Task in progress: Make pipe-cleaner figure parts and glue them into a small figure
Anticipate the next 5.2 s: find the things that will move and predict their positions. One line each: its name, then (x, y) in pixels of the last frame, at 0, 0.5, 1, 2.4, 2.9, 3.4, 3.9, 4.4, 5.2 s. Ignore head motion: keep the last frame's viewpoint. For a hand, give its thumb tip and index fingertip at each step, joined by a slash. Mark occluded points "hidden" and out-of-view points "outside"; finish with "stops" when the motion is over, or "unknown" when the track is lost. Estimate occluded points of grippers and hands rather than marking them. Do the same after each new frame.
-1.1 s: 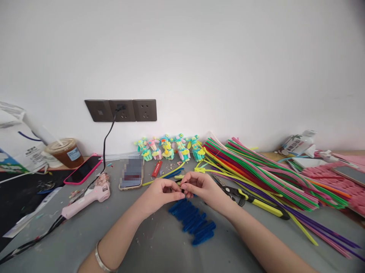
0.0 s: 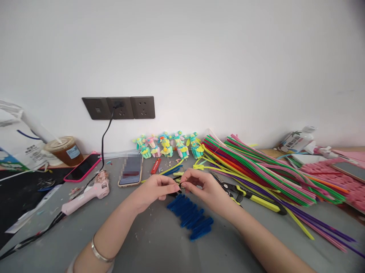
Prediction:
short black pipe-cleaner piece: (180, 187) (180, 182) (180, 183) (182, 181) (183, 178) (183, 178) (183, 180) (184, 180) (184, 185)
left hand: (183, 186)/(178, 194) (181, 180)/(178, 187) (179, 184)/(178, 190) (180, 182)/(181, 187) (179, 177)/(181, 180) (181, 181)/(181, 182) (180, 179)/(182, 182) (181, 180)/(183, 185) (184, 185)/(185, 192)
right hand: (181, 182)/(182, 187) (183, 180)/(185, 185) (182, 180)/(184, 184) (183, 179)/(187, 188) (185, 174)/(185, 182) (188, 173)/(189, 183) (184, 177)/(187, 181) (183, 180)/(184, 181) (189, 184)/(187, 192)

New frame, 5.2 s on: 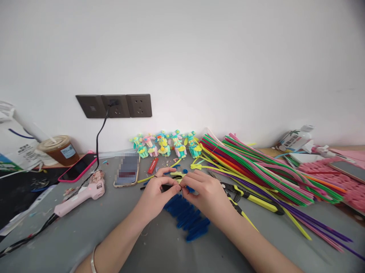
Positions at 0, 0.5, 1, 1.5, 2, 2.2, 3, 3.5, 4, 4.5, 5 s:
short black pipe-cleaner piece: (180, 185) (180, 182) (180, 190) (179, 180) (179, 182) (178, 186) (178, 189) (182, 197) (181, 194) (181, 195) (179, 208)
left hand: (180, 185)/(182, 192) (178, 178)/(179, 185) (178, 188)/(179, 194) (176, 181)/(177, 184) (174, 181)/(176, 186) (173, 183)/(176, 189) (176, 187)/(177, 191) (184, 201)/(182, 202) (182, 195)/(181, 199) (182, 196)/(179, 198) (181, 212)/(174, 211)
right hand: (186, 184)/(184, 192) (181, 176)/(182, 183) (181, 187)/(183, 194) (180, 179)/(183, 185) (179, 179)/(183, 186) (181, 183)/(182, 190) (178, 184)/(181, 191) (181, 192)/(183, 199) (179, 190)/(183, 195) (180, 197)/(180, 194) (177, 216)/(184, 210)

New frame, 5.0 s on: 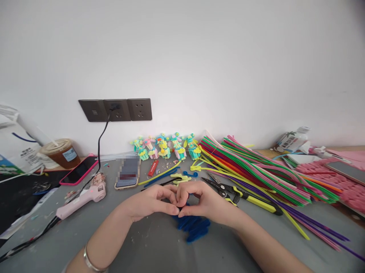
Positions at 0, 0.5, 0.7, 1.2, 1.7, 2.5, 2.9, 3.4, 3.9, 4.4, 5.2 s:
short black pipe-cleaner piece: (180, 209) (178, 208) (177, 208) (174, 192) (160, 198) hidden hidden hidden (159, 196) stops
bundle of multicolored pipe cleaners: (250, 168) (250, 168) (250, 168) (250, 168) (250, 168) (250, 168) (250, 168) (253, 167) (267, 159) (279, 149) (295, 143)
left hand: (181, 213)/(175, 212) (179, 211)/(168, 208) (179, 211)/(167, 208) (174, 191)/(164, 193) (161, 202)/(156, 204) (179, 186)/(178, 190) (176, 181)/(175, 189) (177, 184)/(175, 192) (173, 179)/(172, 187) (175, 177)/(175, 184) (217, 150)/(214, 144)
right hand: (177, 217)/(184, 211) (176, 214)/(182, 211) (175, 214)/(181, 211) (180, 189)/(180, 185) (197, 164)/(195, 163) (187, 190)/(190, 193) (198, 184)/(202, 189) (228, 168)/(237, 150) (244, 156)/(250, 149) (261, 149)/(269, 139) (276, 144)/(285, 137)

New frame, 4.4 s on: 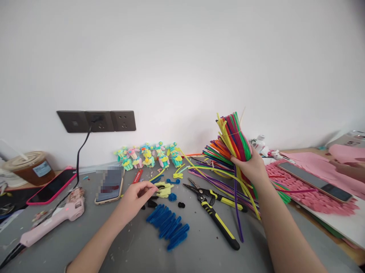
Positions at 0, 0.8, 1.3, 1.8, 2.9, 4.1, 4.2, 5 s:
bundle of multicolored pipe cleaners: (242, 155) (253, 150) (254, 150) (251, 149) (249, 148) (222, 164) stops
long pale yellow pipe cleaner: hidden hidden hidden hidden (208, 118) (147, 159) (153, 163) (149, 166)
left hand: (157, 187)/(158, 194) (197, 157)/(196, 152) unknown
right hand: (230, 156)/(236, 148) (240, 152)/(247, 145) (240, 152)/(247, 146) (238, 152)/(245, 144) (237, 151)/(245, 143) (187, 164)/(188, 165) (187, 163)/(187, 166) (215, 182)/(222, 183)

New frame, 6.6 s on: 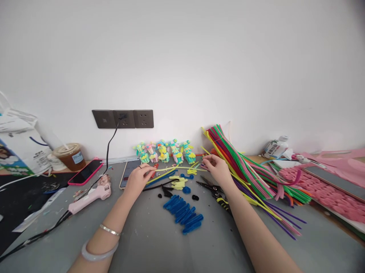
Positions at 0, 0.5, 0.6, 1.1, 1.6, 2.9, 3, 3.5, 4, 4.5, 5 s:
black and yellow cutting pliers: (220, 197) (220, 197) (220, 197) (220, 197) (220, 197) (220, 197) (220, 197) (220, 197) (220, 197) (220, 197) (235, 200)
long pale yellow pipe cleaner: (177, 168) (178, 155) (184, 145) (198, 161) (181, 195) (182, 165) (182, 166) (183, 170) (192, 220) (162, 183) (163, 186)
left hand: (153, 170)/(157, 171) (154, 165)/(156, 163) (158, 167)/(160, 164) (161, 170)/(159, 171) (166, 173)/(165, 168) (158, 169)/(158, 169) (159, 171)/(160, 170) (163, 172)/(163, 172) (171, 199)/(183, 205) (168, 172)/(165, 184) (169, 174)/(172, 184)
right hand: (202, 158)/(203, 161) (187, 162)/(181, 162) (188, 161)/(182, 156) (218, 148)/(212, 158) (175, 176)/(179, 190) (193, 164)/(193, 166) (196, 163)/(195, 163) (196, 161)/(203, 160) (191, 187)/(194, 184) (200, 180)/(202, 176) (239, 201)/(239, 201)

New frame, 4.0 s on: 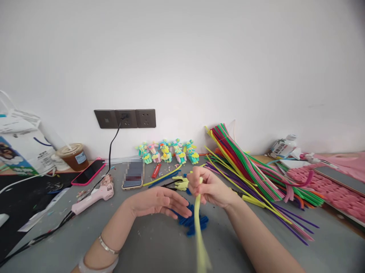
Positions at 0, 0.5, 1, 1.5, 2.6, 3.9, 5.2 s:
black and yellow cutting pliers: (240, 196) (240, 196) (241, 203) (205, 212) (230, 193) (236, 189) (236, 189)
long pale yellow pipe cleaner: (198, 224) (165, 184) (167, 187) (172, 179) hidden (169, 170) (165, 179)
left hand: (175, 201)/(188, 207) (171, 173)/(168, 185) (172, 174)/(175, 185) (175, 177)/(180, 187) unknown
right hand: (196, 189)/(199, 185) (204, 181)/(206, 177) (245, 202)/(245, 202) (215, 214)/(207, 232) (224, 194)/(235, 189) (199, 156)/(200, 153) (217, 149)/(213, 151)

